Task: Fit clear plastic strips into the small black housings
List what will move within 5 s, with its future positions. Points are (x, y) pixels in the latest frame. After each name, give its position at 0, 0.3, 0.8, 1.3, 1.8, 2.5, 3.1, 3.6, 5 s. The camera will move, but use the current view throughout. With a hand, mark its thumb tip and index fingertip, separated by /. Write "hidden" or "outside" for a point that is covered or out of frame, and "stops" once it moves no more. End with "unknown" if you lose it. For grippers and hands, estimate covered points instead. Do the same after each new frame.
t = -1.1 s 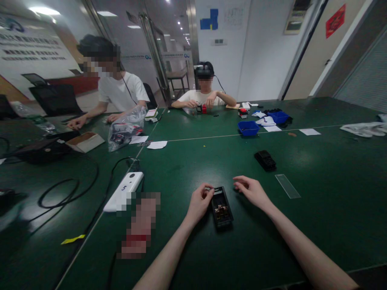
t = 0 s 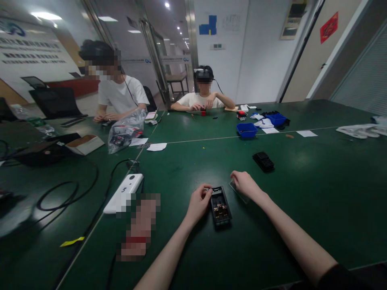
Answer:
small black housing: (221, 207) (221, 207) (221, 208) (221, 207) (220, 207) (219, 206) (251, 180) (281, 184) (287, 188)
clear plastic strip: (239, 191) (230, 190) (220, 201) (221, 201) (221, 204) (219, 204) hidden hidden hidden
left hand: (214, 190)/(213, 191) (215, 192)/(214, 190) (216, 193)/(214, 190) (215, 194)/(214, 190) (215, 193)/(214, 190) (217, 195)/(213, 189) (215, 193)/(208, 182) (216, 194)/(210, 185) (216, 194)/(212, 185)
right hand: (235, 177)/(231, 180) (227, 180)/(225, 176) (217, 194)/(216, 184) (220, 195)/(217, 185) (220, 198)/(216, 189) (219, 196)/(217, 189) (250, 182)/(248, 167) (284, 194)/(274, 177) (258, 163)/(263, 155)

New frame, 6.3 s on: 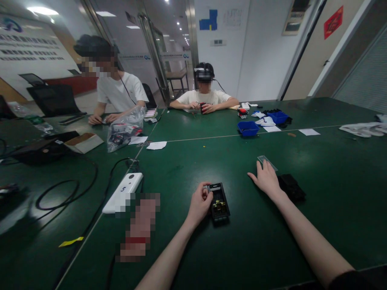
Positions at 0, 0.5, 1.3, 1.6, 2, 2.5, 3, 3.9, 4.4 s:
clear plastic strip: (267, 163) (248, 171) (233, 178) (234, 175) (230, 186) (220, 199) stops
right hand: (249, 172)/(258, 162) (240, 177)/(242, 169) (239, 184)/(231, 175) (239, 179)/(234, 166) (230, 180)/(231, 172) (219, 192)/(219, 182) (219, 193)/(216, 183) stops

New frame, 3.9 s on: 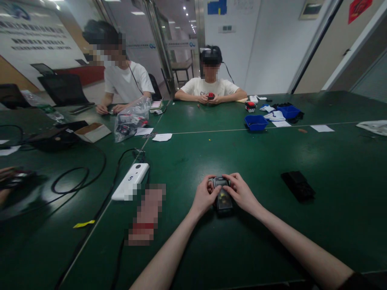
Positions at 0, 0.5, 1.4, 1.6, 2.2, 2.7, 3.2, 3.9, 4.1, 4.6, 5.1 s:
small black housing: (298, 185) (298, 185) (298, 185) (298, 185) (298, 185) (291, 177) (253, 177) (225, 197) stops
small black housing: (223, 197) (223, 195) (267, 158) (268, 156) (275, 157) stops
clear plastic strip: hidden hidden hidden hidden hidden hidden (294, 183) (294, 183) (294, 183) (271, 177) (245, 189)
right hand: (225, 186)/(221, 177) (225, 185)/(221, 178) (268, 159)/(266, 154) (267, 159)/(266, 155) (276, 169)/(280, 161) (284, 173)/(290, 163) (250, 170)/(247, 161) (236, 181)/(232, 178) (262, 168)/(261, 169) (263, 175)/(267, 173) (242, 176)/(237, 168)

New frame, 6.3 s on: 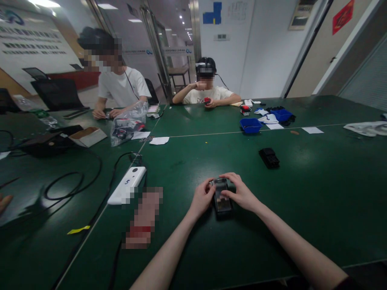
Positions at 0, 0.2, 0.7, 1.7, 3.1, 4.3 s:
small black housing: (223, 199) (223, 199) (222, 198) (280, 176) hidden (288, 180)
small black housing: (269, 157) (269, 157) (269, 157) (269, 157) (267, 155) (217, 198)
right hand: (222, 192)/(219, 179) (222, 194)/(217, 181) (222, 193)/(219, 182) (277, 184)/(270, 168) (266, 158)/(274, 149) (227, 181)/(223, 180)

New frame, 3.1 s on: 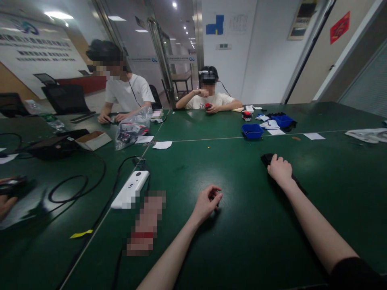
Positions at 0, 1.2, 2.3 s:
small black housing: (270, 161) (220, 203) (222, 205)
clear plastic strip: hidden (271, 165) (253, 169)
left hand: (223, 195)/(222, 193) (213, 188)/(215, 187) (216, 188)/(217, 189)
right hand: (269, 164)/(276, 155) (230, 186)/(225, 185) (244, 177)/(248, 173)

